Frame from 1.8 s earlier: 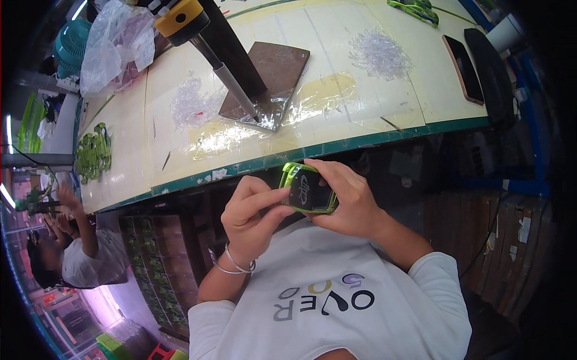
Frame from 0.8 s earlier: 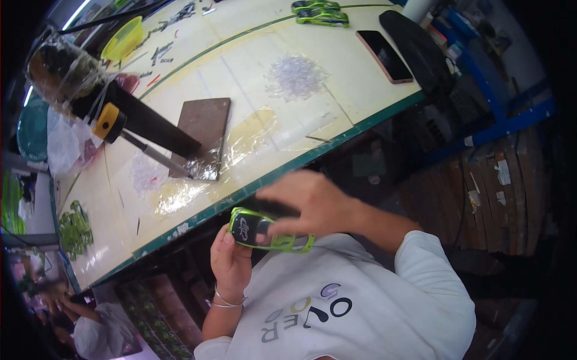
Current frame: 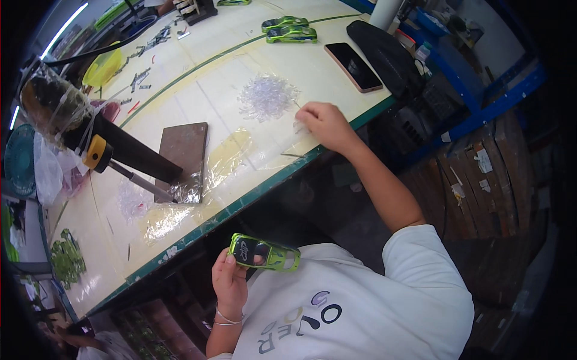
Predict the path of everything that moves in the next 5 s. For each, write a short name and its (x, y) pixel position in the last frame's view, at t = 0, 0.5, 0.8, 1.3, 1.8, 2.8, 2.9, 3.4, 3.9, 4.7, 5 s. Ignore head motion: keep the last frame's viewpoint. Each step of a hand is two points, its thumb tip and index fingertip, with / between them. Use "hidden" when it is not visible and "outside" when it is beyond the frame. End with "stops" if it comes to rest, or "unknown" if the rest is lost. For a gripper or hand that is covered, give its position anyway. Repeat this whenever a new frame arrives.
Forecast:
green toy car shell: (264, 255) (262, 252) (266, 249) (265, 245) (239, 258) (252, 258) (252, 260) (236, 241) (243, 234) (226, 217) (229, 217)
left hand: (230, 255)/(244, 247) (234, 254)/(247, 246) (247, 244)/(258, 239) (247, 236)/(258, 233) (229, 269)/(236, 255) (251, 274)/(250, 265) (250, 275)/(251, 264) (238, 256)/(218, 234) (229, 264)/(212, 203) (226, 255)/(188, 186) (228, 251)/(191, 186)
right hand: (300, 116)/(301, 118) (303, 120)/(304, 117) (307, 112)/(309, 111) (314, 88)/(308, 84) (270, 210)/(264, 207) (264, 248)/(257, 241) (262, 249)/(255, 241) (252, 266)/(234, 257) (243, 213)/(223, 192) (226, 177)/(192, 200) (226, 182)/(196, 195)

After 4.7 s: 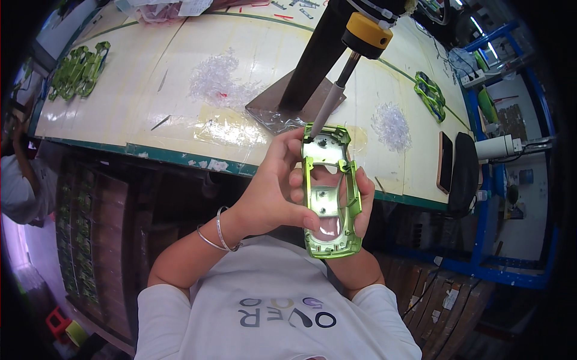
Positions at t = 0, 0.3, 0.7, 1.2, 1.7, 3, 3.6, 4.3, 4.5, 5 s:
green toy car shell: (330, 191) (332, 193) (334, 191) (334, 176) (340, 175) (338, 180) (433, 112) (430, 122) stops
green toy car shell: (94, 69) (94, 69) (94, 69) (94, 69) (94, 69) (94, 69) (94, 69) (103, 93) (162, 136) (260, 216)
left hand: (324, 228)/(305, 130) (330, 226)/(306, 132) (335, 223)/(310, 133) (310, 259)/(281, 138) (306, 276)/(284, 143) (303, 268)/(282, 148) (255, 194)/(257, 170) (127, 108)/(125, 98) (150, 159)/(153, 148) (196, 97)/(199, 89)
right hand: (361, 162)/(301, 144) (357, 166)/(311, 146) (376, 170)/(335, 140) (360, 146)/(315, 152) (362, 145)/(326, 158) (355, 150)/(315, 154) (429, 125)/(435, 113) (374, 179)/(379, 169) (262, 238)/(253, 220) (252, 240)/(268, 189)

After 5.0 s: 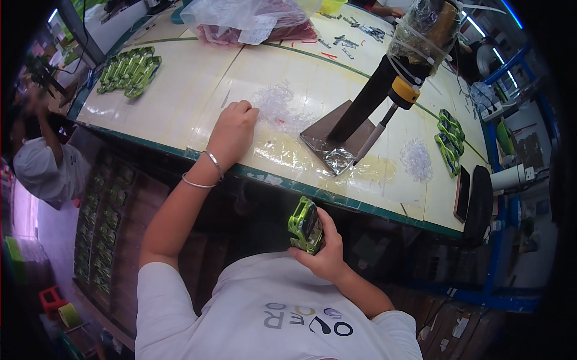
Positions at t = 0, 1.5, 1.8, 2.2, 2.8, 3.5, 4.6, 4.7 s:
green toy car shell: (306, 226) (327, 234) (331, 234) (347, 231) (367, 241) (345, 245) (335, 238) (336, 238)
small clear plastic piece: hidden (243, 144) (261, 155) (300, 218) (315, 236) hidden hidden hidden
left hand: (255, 120)/(257, 113) (240, 144)/(237, 142) (258, 159)/(258, 156) (295, 225)/(308, 211) (309, 244)/(321, 231) (274, 157)/(275, 153) (263, 130)/(262, 128) (263, 130)/(262, 128)
right hand: (291, 249)/(311, 206) (303, 257)/(322, 219) (307, 256)/(326, 217) (323, 254)/(334, 215) (329, 258)/(332, 226) (325, 261)/(326, 229) stops

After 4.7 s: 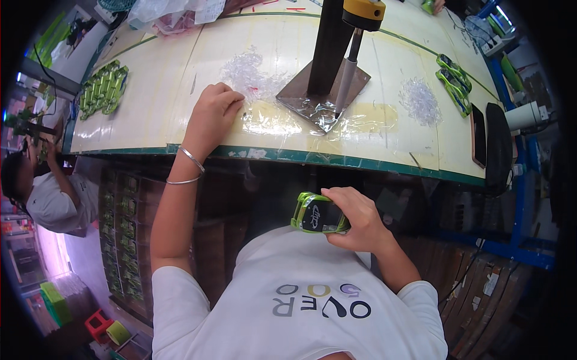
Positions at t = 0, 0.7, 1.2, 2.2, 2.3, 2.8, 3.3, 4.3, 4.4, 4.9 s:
green toy car shell: (320, 214) (335, 202) (344, 193) (329, 194) (324, 202) (320, 209) (349, 164) (368, 164) (369, 164) (370, 152)
small clear plastic piece: hidden (262, 148) (315, 197) hidden hidden hidden hidden hidden hidden hidden
left hand: (239, 103)/(238, 102) (256, 143)/(261, 128) (308, 207)/(314, 187) (305, 207)/(294, 158) (314, 221)/(303, 157) (315, 231)/(308, 175) (341, 194)/(321, 116) (351, 190)/(329, 117) (353, 190)/(330, 119) (338, 210)/(317, 127)
right hand: (333, 226)/(325, 192) (335, 222)/(335, 180) (330, 214)/(342, 167) (323, 217)/(333, 169) (318, 227)/(329, 174) (300, 239)/(314, 199) (371, 137)/(338, 121) (389, 140)/(354, 136) (387, 140)/(351, 128) (373, 134)/(336, 131)

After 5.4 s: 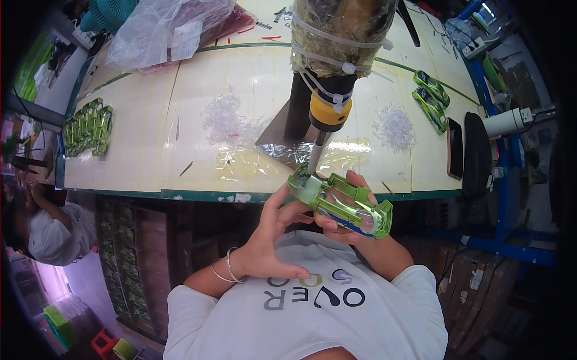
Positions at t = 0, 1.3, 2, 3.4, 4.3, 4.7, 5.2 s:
green toy car shell: (341, 202) (419, 159) (430, 75) (436, 75) stops
green toy car shell: (102, 130) (102, 130) (102, 130) (102, 130) (144, 123) (157, 124) (157, 124)
green toy car shell: hidden hidden hidden (105, 116) (140, 106) stops
green toy car shell: hidden hidden hidden (95, 120) (124, 111) (129, 113) (129, 113)
green toy car shell: hidden hidden hidden (81, 126) (105, 117) (115, 119) (115, 119)
green toy car shell: hidden hidden hidden (74, 128) (94, 120) (102, 124) (102, 124)
left hand: (308, 277)/(288, 182) (266, 195)/(261, 184) (262, 177)/(257, 177) (83, 126)/(70, 133) (118, 109)/(107, 111) (91, 138)/(77, 141) (84, 149)/(83, 151)
right hand: (350, 171)/(321, 174) (430, 152)/(417, 136) (427, 83)/(431, 70) outside (414, 243)/(416, 234) (405, 205)/(404, 200) (378, 204)/(376, 200)

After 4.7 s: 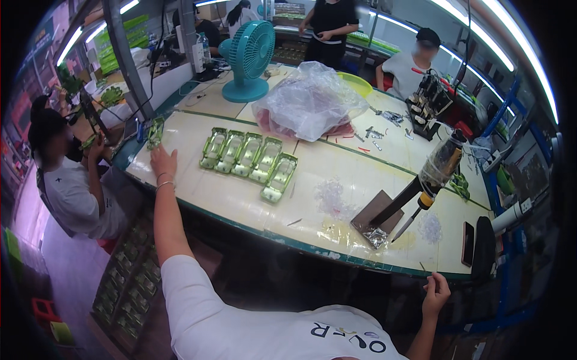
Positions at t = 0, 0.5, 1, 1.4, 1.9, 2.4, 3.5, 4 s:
green toy car shell: (155, 133) (153, 141) (247, 242) (362, 294) (399, 292) (405, 286) (406, 271) (411, 272)
left hand: (174, 151)/(159, 144) (160, 155)/(157, 156) (202, 230)/(207, 236) (338, 269)/(335, 277) (295, 187)/(290, 185) (298, 183)/(296, 182) (370, 277)/(377, 260) (369, 287)/(381, 271)
right hand: (432, 277)/(432, 274) (412, 279)/(411, 276) (335, 310)/(335, 288) (343, 313)/(347, 281) (385, 308)/(377, 278) (399, 298)/(371, 279) (378, 300)/(385, 260) (376, 298)/(390, 261)

